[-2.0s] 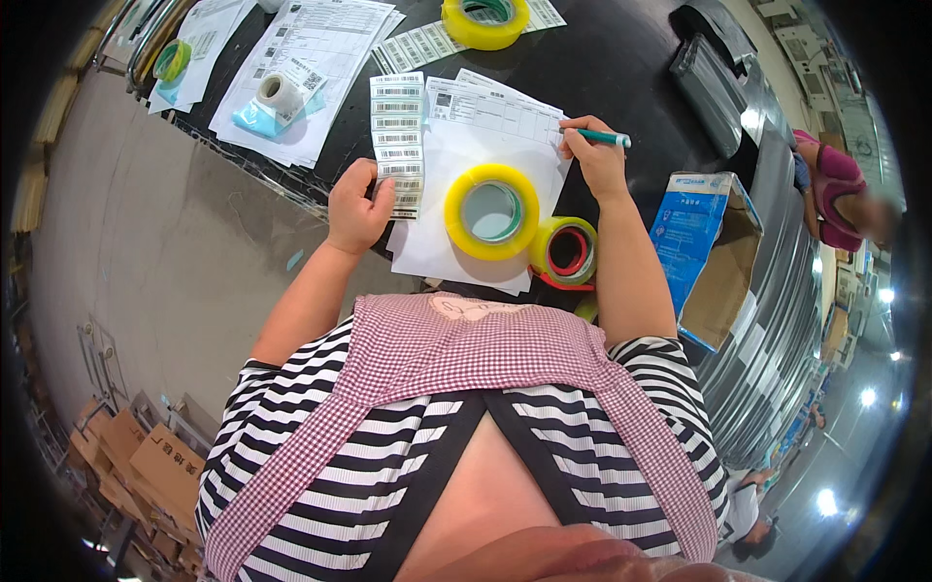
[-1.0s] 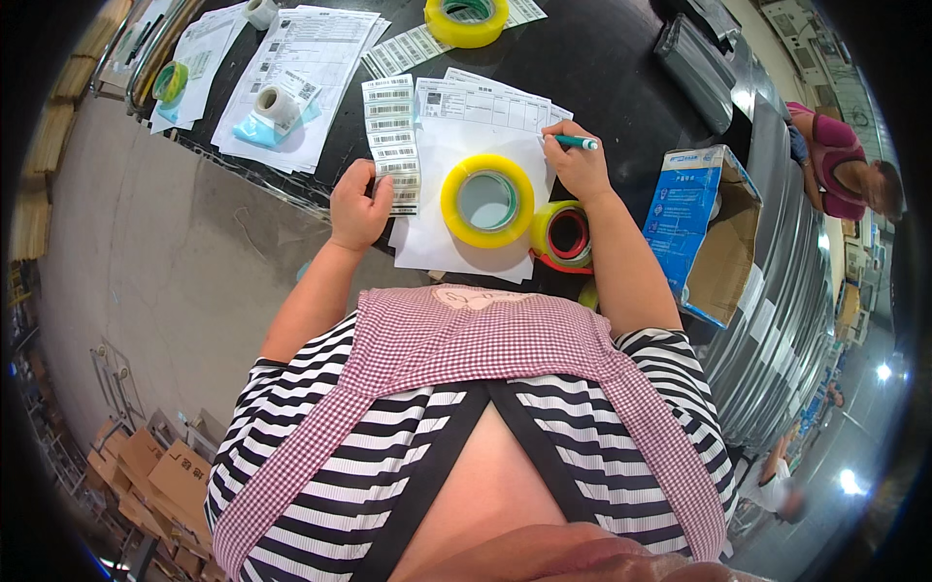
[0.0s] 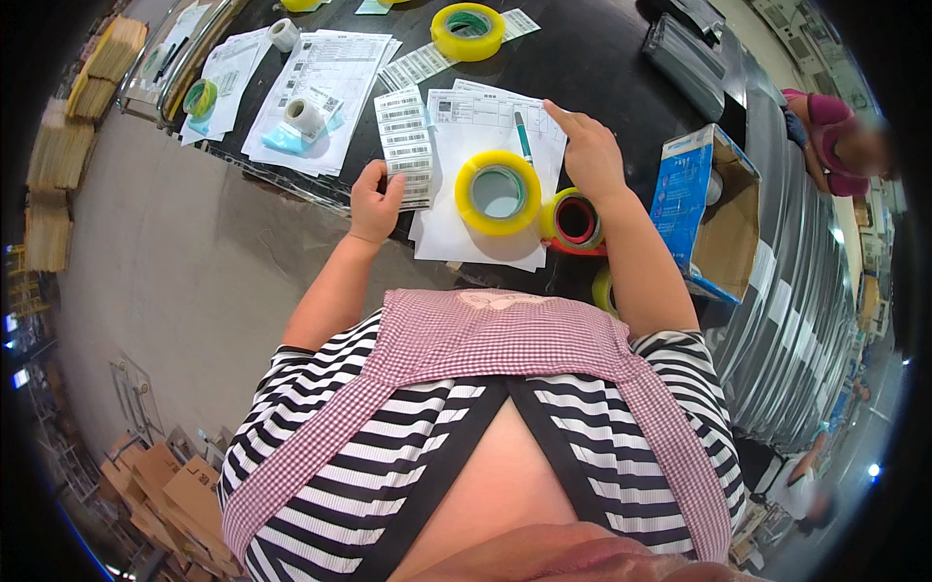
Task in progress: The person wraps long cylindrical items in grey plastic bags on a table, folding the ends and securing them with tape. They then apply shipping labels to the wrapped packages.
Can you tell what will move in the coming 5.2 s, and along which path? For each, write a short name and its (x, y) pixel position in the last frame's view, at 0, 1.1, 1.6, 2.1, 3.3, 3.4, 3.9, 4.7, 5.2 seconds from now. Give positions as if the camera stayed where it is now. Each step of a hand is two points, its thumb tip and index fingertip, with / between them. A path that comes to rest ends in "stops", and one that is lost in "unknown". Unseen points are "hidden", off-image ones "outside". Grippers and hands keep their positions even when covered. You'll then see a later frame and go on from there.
strip of barcode labels: (406, 145) (682, 309) (716, 336) (724, 405) (711, 337) (712, 336) (718, 339) (751, 336) (733, 332)
small barcode sticker: hidden hidden hidden (746, 403) (765, 218) (765, 219) (763, 222) (778, 242) (778, 242)
small barcode sticker: hidden hidden hidden hidden hidden hidden hidden (776, 333) (784, 257)
left hand: (396, 177)/(396, 177) (691, 303)/(689, 279) (720, 368)/(727, 362) (740, 406)/(747, 391) (736, 341)/(741, 329) (737, 343)/(742, 330) (739, 343)/(746, 331) (770, 339)/(769, 329) (746, 370)/(744, 361)
right hand: (573, 137)/(552, 115) (698, 325)/(730, 303) (710, 373)/(727, 363) (738, 401)/(739, 399) (756, 216)/(758, 208) (755, 220)/(758, 209) (771, 205)/(781, 198) (772, 347)/(774, 341) (788, 265)/(789, 261)

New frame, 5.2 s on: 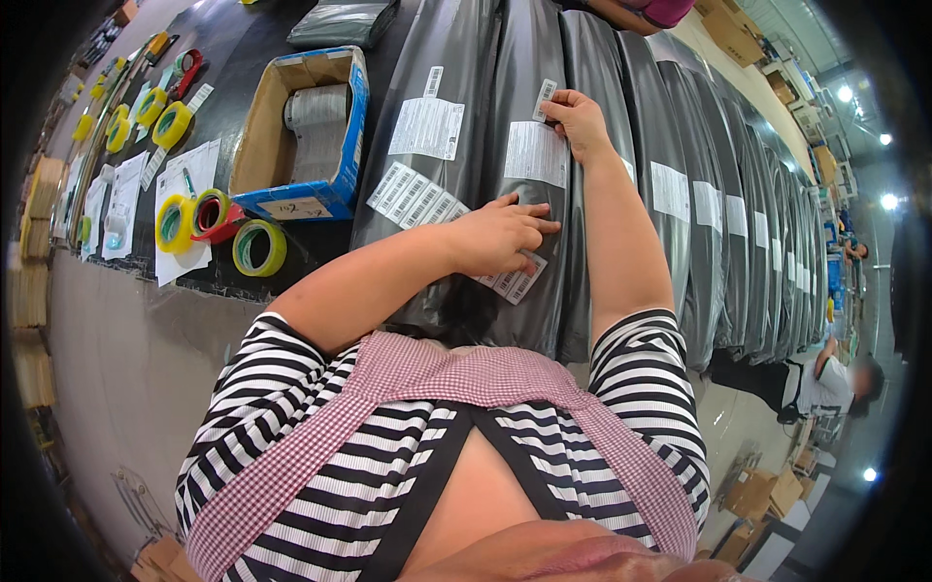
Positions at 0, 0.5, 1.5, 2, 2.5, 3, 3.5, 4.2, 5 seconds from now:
strip of barcode labels: (449, 226) (446, 224) (508, 213) (529, 213) (546, 253) (546, 254) (561, 250) (615, 270) (625, 254)
small barcode sticker: hidden hidden (590, 195) (623, 148) (595, 126) (591, 128) (608, 136) stops
small barcode sticker: hidden hidden hidden hidden hidden hidden hidden (667, 244) (677, 220)
left hand: (524, 266)/(516, 256) (520, 268)/(507, 260) (586, 206)/(553, 193) (600, 213)/(578, 203) (606, 282)/(594, 271) (604, 283)/(591, 272) (616, 242)/(600, 236) (656, 247)/(660, 235) (667, 239)/(640, 232)
right hand: (542, 102)/(544, 98) (536, 107)/(541, 99) (576, 216)/(580, 205) (625, 154)/(622, 150) (596, 132)/(597, 125) (594, 133)/(613, 110) (637, 159)/(630, 151) (664, 264)/(670, 251) (684, 217)/(684, 218)

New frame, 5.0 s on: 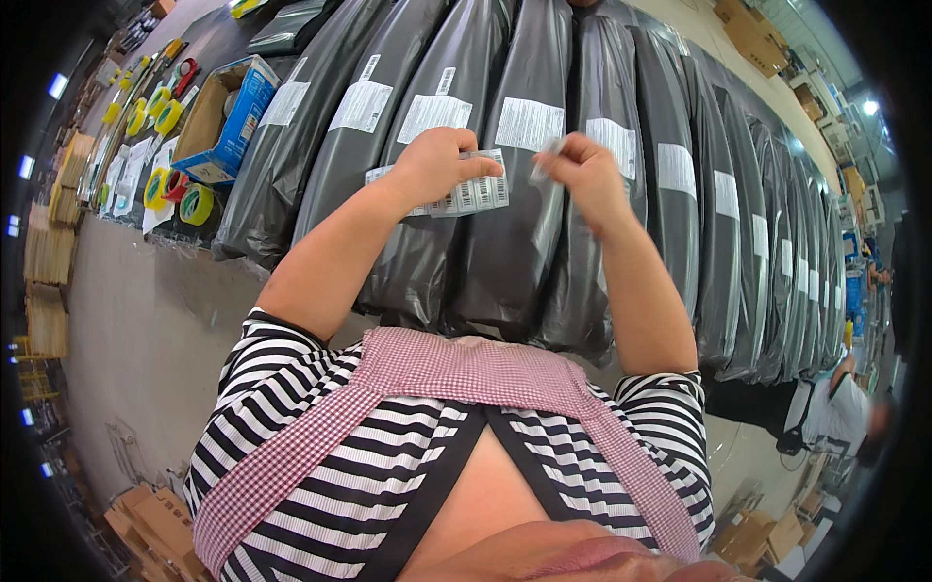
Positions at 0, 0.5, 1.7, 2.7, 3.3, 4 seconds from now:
strip of barcode labels: (440, 191) (469, 227) (470, 229) (539, 213) (551, 228) (552, 227)
small barcode sticker: (548, 160) (544, 85) (540, 93) (534, 87) stops
small barcode sticker: hidden hidden hidden (602, 187) (618, 106) (617, 110)
left hand: (502, 172)/(469, 168) (536, 228)/(521, 222) (536, 233)/(521, 226) (588, 191)/(578, 178) (608, 258)/(599, 247) (608, 259)/(599, 249)
right hand: (547, 152)/(551, 154) (540, 91)/(543, 85) (537, 80)/(555, 55) (596, 200)/(600, 179) (612, 113)/(613, 106) (615, 111)/(614, 114)

